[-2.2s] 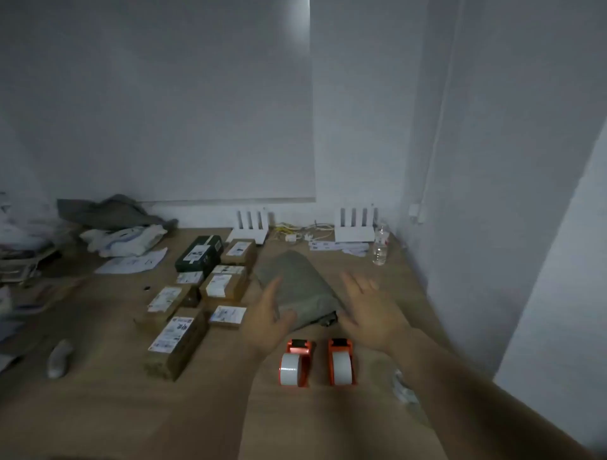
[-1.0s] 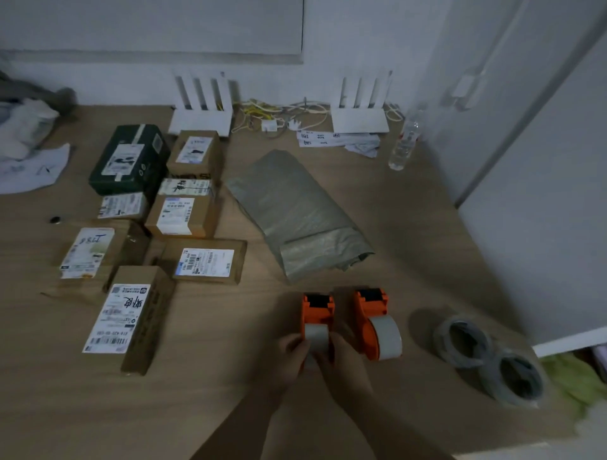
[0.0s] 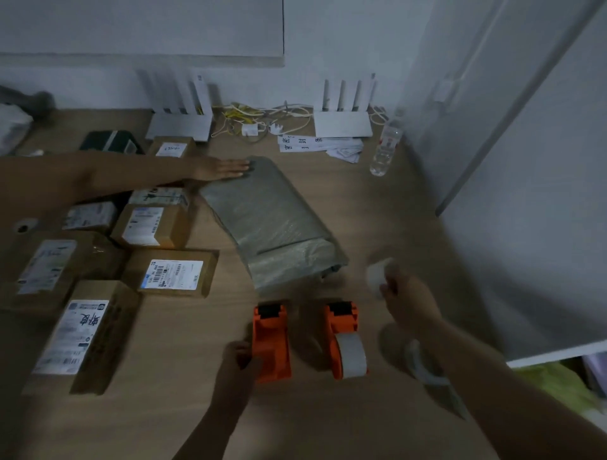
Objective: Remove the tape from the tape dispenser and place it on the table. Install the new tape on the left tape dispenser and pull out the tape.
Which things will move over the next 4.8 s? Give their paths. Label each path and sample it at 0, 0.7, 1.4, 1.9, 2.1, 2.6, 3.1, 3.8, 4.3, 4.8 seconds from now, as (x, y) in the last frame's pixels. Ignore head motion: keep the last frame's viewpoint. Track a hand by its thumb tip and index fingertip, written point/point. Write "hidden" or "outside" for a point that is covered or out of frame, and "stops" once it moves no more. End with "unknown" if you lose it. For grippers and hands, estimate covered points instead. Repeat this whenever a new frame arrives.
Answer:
orange tape dispenser: (271, 342) (272, 342) (272, 342) (272, 342) (272, 342) (272, 342) (272, 342) (272, 342) (273, 343) (264, 316)
orange tape dispenser: (344, 338) (346, 336) (346, 328) (340, 330) (342, 328) (345, 326) (332, 337) stops
thin whitish tape roll: (381, 277) (396, 282) stops
thin whitish tape roll: (351, 355) (351, 355) (350, 347) (412, 286) (446, 273) (437, 278) stops
thick clear tape roll: (426, 364) (426, 364) (426, 364) (426, 364) (426, 364) (426, 364) (423, 363) (419, 350) (348, 310) (285, 327)
left hand: (266, 355)/(257, 351) (337, 341)/(339, 345) (341, 333)/(348, 336) (331, 334)/(339, 336) (333, 335)/(335, 329) (337, 336)/(335, 334) (328, 326)/(321, 318) (242, 341)/(245, 346) (269, 345)/(272, 353) (254, 327)/(266, 328)
right hand: (383, 286)/(385, 285) (404, 298)/(397, 292) (351, 337)/(351, 342) (415, 292)/(418, 303) (443, 279)/(444, 281) (434, 290)/(433, 286) (415, 333)/(426, 349) (411, 345)/(422, 357) (349, 327)/(346, 322) (290, 343)/(281, 331)

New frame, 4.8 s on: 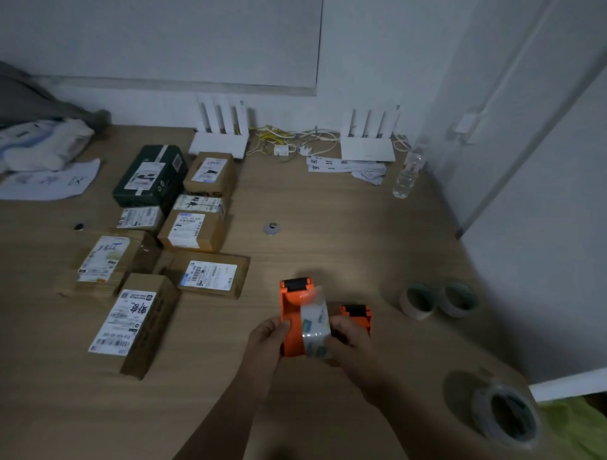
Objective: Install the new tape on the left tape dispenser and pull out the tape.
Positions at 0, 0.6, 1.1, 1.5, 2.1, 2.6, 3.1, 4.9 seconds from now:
orange tape dispenser: (295, 316) (307, 306) (305, 308) (306, 320) (308, 313) (303, 316) (312, 309) (298, 348)
thick clear tape roll: (315, 327) (306, 328) (309, 332) (302, 337) (304, 332) (297, 338) (310, 342) (293, 367)
left hand: (288, 324)/(298, 326) (304, 324)/(314, 327) (312, 333)/(313, 323) (304, 332)/(307, 331) (315, 340)/(307, 332) (309, 335)/(302, 340) (311, 344)/(314, 342) (288, 374)/(277, 353)
right hand: (323, 339)/(315, 327) (317, 337)/(303, 333) (310, 300)/(309, 303) (297, 297)/(298, 290) (306, 251)/(304, 251) (314, 224)/(315, 225) (313, 227)/(319, 230) (308, 368)/(314, 349)

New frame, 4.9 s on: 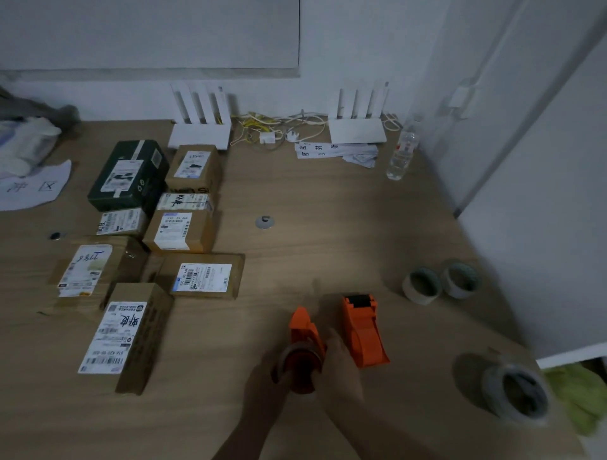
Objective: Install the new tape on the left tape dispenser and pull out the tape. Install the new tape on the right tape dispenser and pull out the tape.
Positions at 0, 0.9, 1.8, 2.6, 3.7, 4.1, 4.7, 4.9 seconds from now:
orange tape dispenser: (364, 330) (371, 330) (394, 336) (379, 331) (379, 302) (385, 301) (391, 316) (393, 313)
thick clear tape roll: (516, 394) (516, 394) (534, 389) (458, 329) (397, 326) (398, 320) (401, 330) (400, 331)
left hand: (296, 375)/(283, 353) (339, 335)/(339, 323) (457, 361)/(460, 354) (364, 330)/(362, 323) (370, 320)/(387, 327) (401, 319)/(389, 309) (409, 339)/(391, 328) (408, 336)/(389, 322)
right hand: (317, 367)/(321, 346) (357, 337)/(363, 326) (510, 369)/(513, 378) (449, 330)/(455, 341) (401, 327)/(387, 321) (402, 296)/(393, 309) (379, 276)/(386, 283) (386, 253)/(389, 258)

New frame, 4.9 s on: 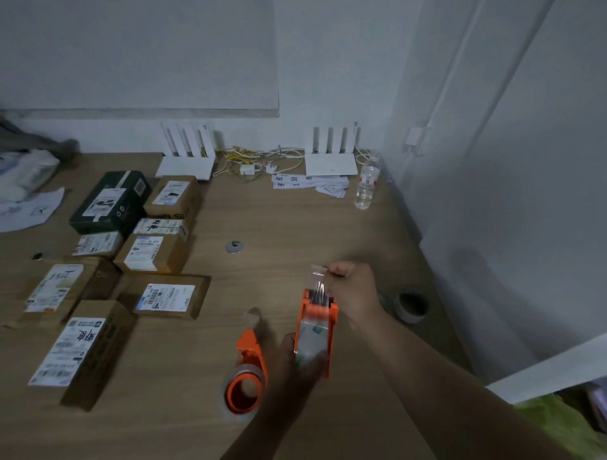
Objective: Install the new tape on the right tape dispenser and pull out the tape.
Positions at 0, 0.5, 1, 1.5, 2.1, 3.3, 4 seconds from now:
orange tape dispenser: (316, 329) (312, 340) (316, 321) (317, 320) (312, 320) (322, 360) (321, 363)
thick clear tape roll: (312, 344) (304, 355) (315, 351) (316, 353) (307, 344) (314, 372) (314, 390)
left hand: (326, 351)/(316, 339) (309, 344)/(305, 347) (313, 348)/(312, 352) (309, 355)/(311, 364) (296, 337)/(303, 346) (313, 380)/(304, 384) (303, 381)/(293, 361)
right hand: (315, 274)/(316, 279) (317, 255)/(320, 262) (324, 248)/(324, 250) (321, 278)/(327, 279) (328, 316)/(304, 330) (334, 374)/(343, 363) (332, 370)/(342, 364)

